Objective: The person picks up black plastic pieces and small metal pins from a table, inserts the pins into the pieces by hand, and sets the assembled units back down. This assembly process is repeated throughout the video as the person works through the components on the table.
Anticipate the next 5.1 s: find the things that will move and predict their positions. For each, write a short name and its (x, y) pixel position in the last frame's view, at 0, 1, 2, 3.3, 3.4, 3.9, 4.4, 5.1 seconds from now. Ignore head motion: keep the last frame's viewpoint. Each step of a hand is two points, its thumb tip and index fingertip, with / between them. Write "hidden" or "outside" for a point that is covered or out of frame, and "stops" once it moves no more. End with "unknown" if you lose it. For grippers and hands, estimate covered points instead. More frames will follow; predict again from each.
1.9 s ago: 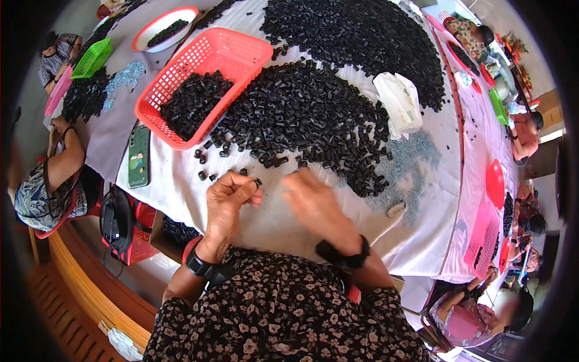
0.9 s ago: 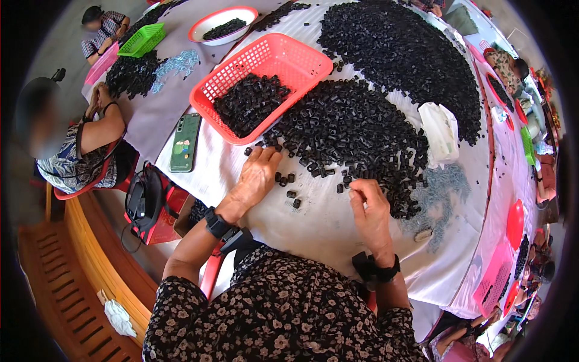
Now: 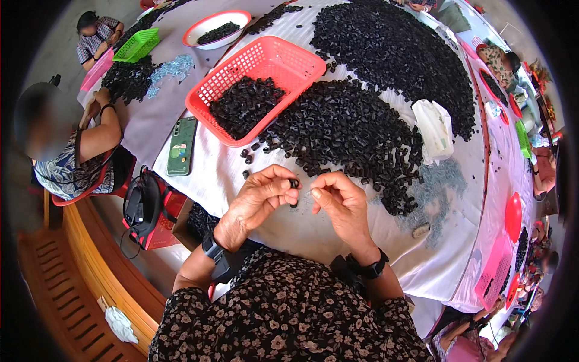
black plastic piece: (294, 183) (291, 202) (280, 207) (288, 196) (289, 197) (293, 201) hidden hidden
black plastic piece: hidden hidden (307, 156) (301, 190) (300, 193) (298, 199) hidden hidden
left hand: (285, 181)/(291, 176) (285, 204)/(283, 200) (275, 207)/(273, 203) (281, 198)/(285, 193) (284, 199)/(286, 194) (290, 202)/(291, 199) (292, 203)/(291, 204) (292, 197)/(292, 200)
right hand: (314, 192)/(316, 186) (302, 199)/(292, 188) (315, 156)/(312, 153) (306, 191)/(301, 184) (306, 194)/(301, 187) (305, 200)/(303, 196) (294, 207)/(295, 194) (293, 205)/(295, 196)

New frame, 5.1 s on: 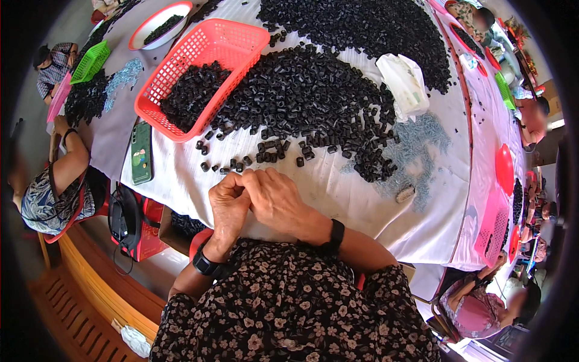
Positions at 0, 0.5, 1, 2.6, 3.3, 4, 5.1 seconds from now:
black plastic piece: hidden hidden hidden (252, 179) (245, 188) (238, 196) (194, 200)
left hand: (253, 181)/(252, 185) (207, 149)/(211, 140) (174, 106)/(171, 101) (247, 180)/(252, 174) (245, 193)/(248, 191) (238, 198)/(239, 195) (184, 202)/(193, 197)
right hand: (255, 190)/(254, 180) (319, 196)/(319, 190) (320, 195)/(320, 187) (271, 176)/(269, 170) (255, 194)/(247, 188) (244, 191)/(243, 189) (227, 172)/(219, 168)

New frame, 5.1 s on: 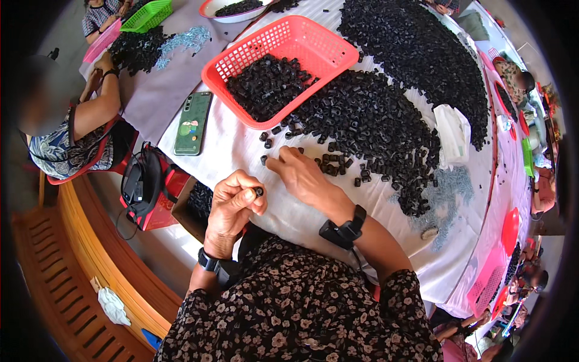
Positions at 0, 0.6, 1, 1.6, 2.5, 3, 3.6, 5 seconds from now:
black plastic piece: (259, 191) (284, 186) (311, 189) (316, 193) hidden hidden hidden (320, 172)
left hand: (250, 191)/(257, 188) (279, 187)/(283, 184) (306, 191)/(308, 187) (313, 195)/(314, 190) (306, 186)/(308, 192) (308, 184)/(308, 187) (314, 188)/(313, 192) (317, 174)/(323, 166)
right hand: (285, 171)/(278, 164) (311, 167)/(309, 162) (328, 186)/(327, 183) (329, 195)/(327, 190) (308, 197)/(313, 185) (318, 197)/(320, 184) (317, 199)/(320, 187) (366, 199)/(373, 190)

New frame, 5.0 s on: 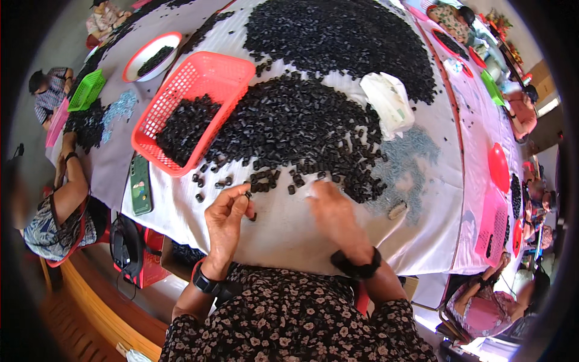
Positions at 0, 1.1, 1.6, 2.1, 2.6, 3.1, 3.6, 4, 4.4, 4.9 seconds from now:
small metal pin: hidden hidden (312, 209) (314, 210) (322, 206) (326, 200) (338, 196) (315, 205) (310, 204) hidden
black plastic piece: hidden hidden hidden hidden hidden hidden (308, 195) (297, 204) (286, 204) (292, 211)
left hand: (245, 197)/(249, 188) (218, 192)/(225, 180) (282, 206)/(288, 198) (308, 213)/(310, 208) (317, 207)/(315, 206) (324, 203)/(321, 202) (310, 200)/(312, 190) (298, 210)/(302, 198) (286, 205)/(286, 199) (285, 209)/(285, 205)
right hand: (309, 203)/(313, 192) (336, 199)/(335, 192) (317, 210)/(318, 198) (318, 214)/(321, 205) (326, 208)/(327, 202) (328, 204)/(330, 199) (344, 194)/(348, 187) (324, 205)/(326, 198) (315, 201)/(314, 196) (299, 204)/(301, 190)

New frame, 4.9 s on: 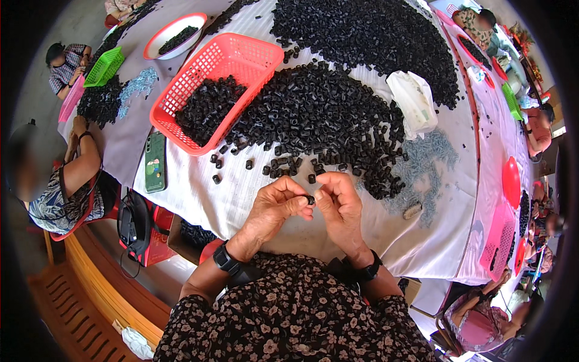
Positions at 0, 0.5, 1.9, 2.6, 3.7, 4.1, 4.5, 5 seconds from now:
black plastic piece: (310, 200) (313, 217) (309, 217) (294, 213) (270, 201) (273, 201) (281, 196) (296, 202)
black plastic piece: hidden hidden hidden hidden hidden hidden (303, 189) (301, 200)
left hand: (304, 198)/(304, 194) (310, 217)/(312, 214) (305, 217)/(306, 215) (290, 213)/(291, 209) (263, 201)/(265, 198) (265, 199)/(269, 197) (274, 197)/(278, 192) (292, 204)/(293, 199)
right hand: (318, 193)/(321, 180) (316, 212)/(317, 199) (316, 215)/(319, 213) (325, 178)/(326, 170) (322, 161)/(321, 160) (318, 165)/(316, 160) (307, 191)/(306, 186) (307, 201)/(307, 197)

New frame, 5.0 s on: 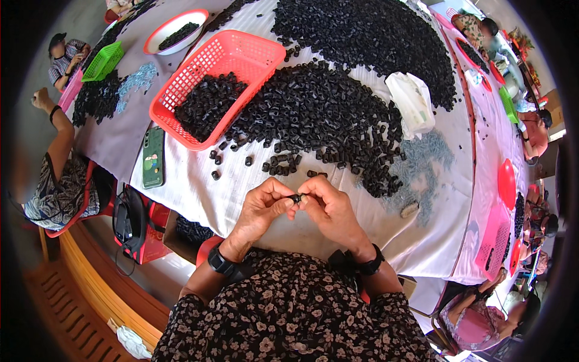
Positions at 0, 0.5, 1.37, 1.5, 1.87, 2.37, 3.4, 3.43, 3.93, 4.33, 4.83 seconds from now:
left hand: (291, 200)/(292, 196) (292, 201)/(290, 201) (287, 194)/(284, 199) (286, 193)/(284, 197) (287, 195)/(286, 197) (289, 196)/(286, 198) (288, 196)/(286, 197) (289, 196)/(287, 197) (288, 193)/(286, 199) (284, 190)/(283, 197) (283, 188)/(283, 193)
right hand: (307, 198)/(306, 194) (294, 207)/(296, 192) (290, 202)/(292, 192) (289, 201)/(291, 193) (295, 202)/(295, 194) (293, 202)/(294, 194) (298, 195)/(300, 192) (298, 195)/(300, 192) (291, 203)/(291, 188) (284, 203)/(285, 191) (285, 198)/(284, 184)

